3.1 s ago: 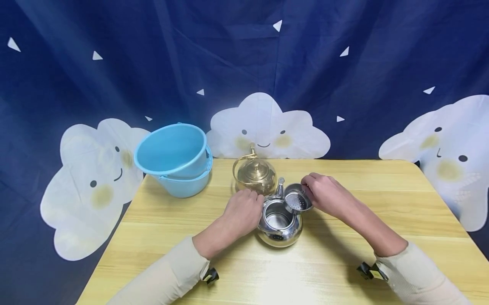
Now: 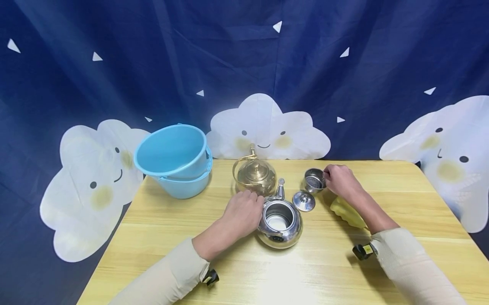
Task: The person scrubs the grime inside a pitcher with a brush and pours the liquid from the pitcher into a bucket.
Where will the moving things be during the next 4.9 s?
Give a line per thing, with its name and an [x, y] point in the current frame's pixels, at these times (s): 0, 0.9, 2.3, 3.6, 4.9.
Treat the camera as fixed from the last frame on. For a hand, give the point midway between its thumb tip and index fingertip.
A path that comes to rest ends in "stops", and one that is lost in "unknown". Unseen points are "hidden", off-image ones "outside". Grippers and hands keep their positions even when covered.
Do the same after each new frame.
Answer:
yellow sponge brush with green handle: [355, 219] [355, 219] [355, 219] [355, 219] [375, 231]
right hand: [325, 175] [327, 177] [334, 183] [353, 196] [378, 236]

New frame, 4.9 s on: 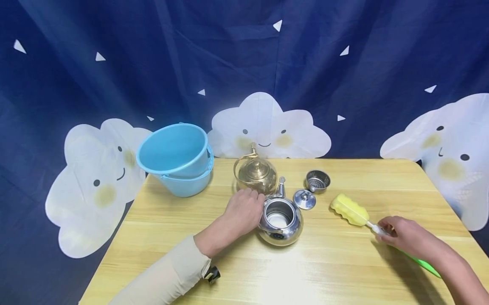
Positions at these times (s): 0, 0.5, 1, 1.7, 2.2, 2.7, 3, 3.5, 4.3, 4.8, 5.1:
yellow sponge brush with green handle: [373, 226] [374, 228] [373, 229] [374, 222] [369, 211] [358, 206] [349, 206] [335, 206] [319, 206] [303, 207] [295, 210]
right hand: [378, 234] [382, 239] [381, 238] [384, 231] [379, 217] [366, 210] [358, 210] [338, 207] [326, 208] [324, 205] [318, 205]

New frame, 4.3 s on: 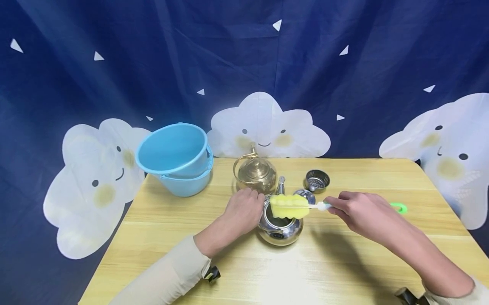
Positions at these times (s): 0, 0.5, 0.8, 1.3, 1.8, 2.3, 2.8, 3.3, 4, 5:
yellow sponge brush with green handle: [321, 206] [303, 207] [295, 209] [284, 207] [281, 209] [312, 186] [287, 214] [287, 210] [285, 213] [278, 214]
right hand: [326, 208] [324, 204] [318, 204] [305, 201] [299, 203] [292, 203] [296, 207] [297, 203] [299, 211] [296, 207]

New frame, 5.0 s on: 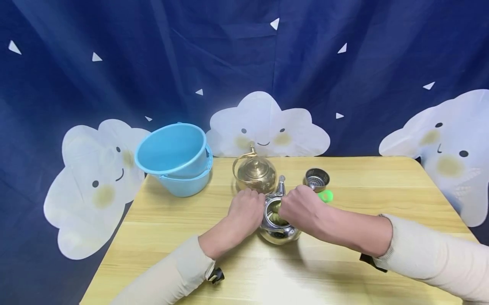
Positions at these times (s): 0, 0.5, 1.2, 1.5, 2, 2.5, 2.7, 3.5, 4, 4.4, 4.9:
yellow sponge brush with green handle: [277, 213] [285, 219] [289, 209] [290, 207] [291, 208] [293, 206] [293, 207] [296, 206] [301, 206] [306, 202] [314, 199]
right hand: [295, 206] [299, 214] [299, 212] [300, 211] [299, 212] [304, 209] [305, 209] [309, 208] [311, 205] [317, 207] [324, 205]

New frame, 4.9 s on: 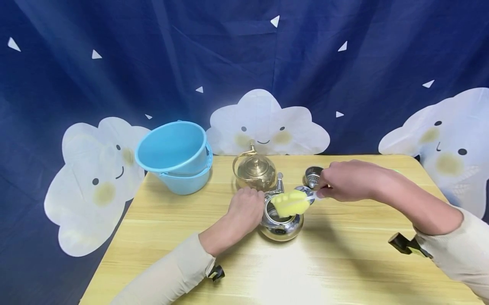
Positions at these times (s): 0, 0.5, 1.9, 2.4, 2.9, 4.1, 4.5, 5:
yellow sponge brush with green handle: [314, 197] [321, 196] [342, 194] [348, 199] [354, 204] [361, 209] stops
right hand: [323, 202] [331, 201] [350, 199] [354, 205] [362, 210] [369, 215] [367, 216] [364, 215]

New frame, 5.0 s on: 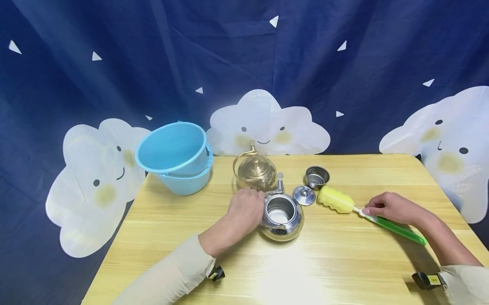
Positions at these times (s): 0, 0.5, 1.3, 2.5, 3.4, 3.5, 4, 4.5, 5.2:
silver metal teapot: [281, 218] [281, 218] [281, 218] [281, 218] [279, 216] [279, 216] [279, 215] [274, 212] [258, 197]
left hand: [256, 204] [256, 204] [256, 202] [259, 198] [261, 205] [263, 206] [264, 208] [261, 207] [243, 189]
right hand: [364, 215] [361, 205] [340, 191] [299, 187] [286, 187] [285, 189] [284, 189] [284, 185] [271, 168]

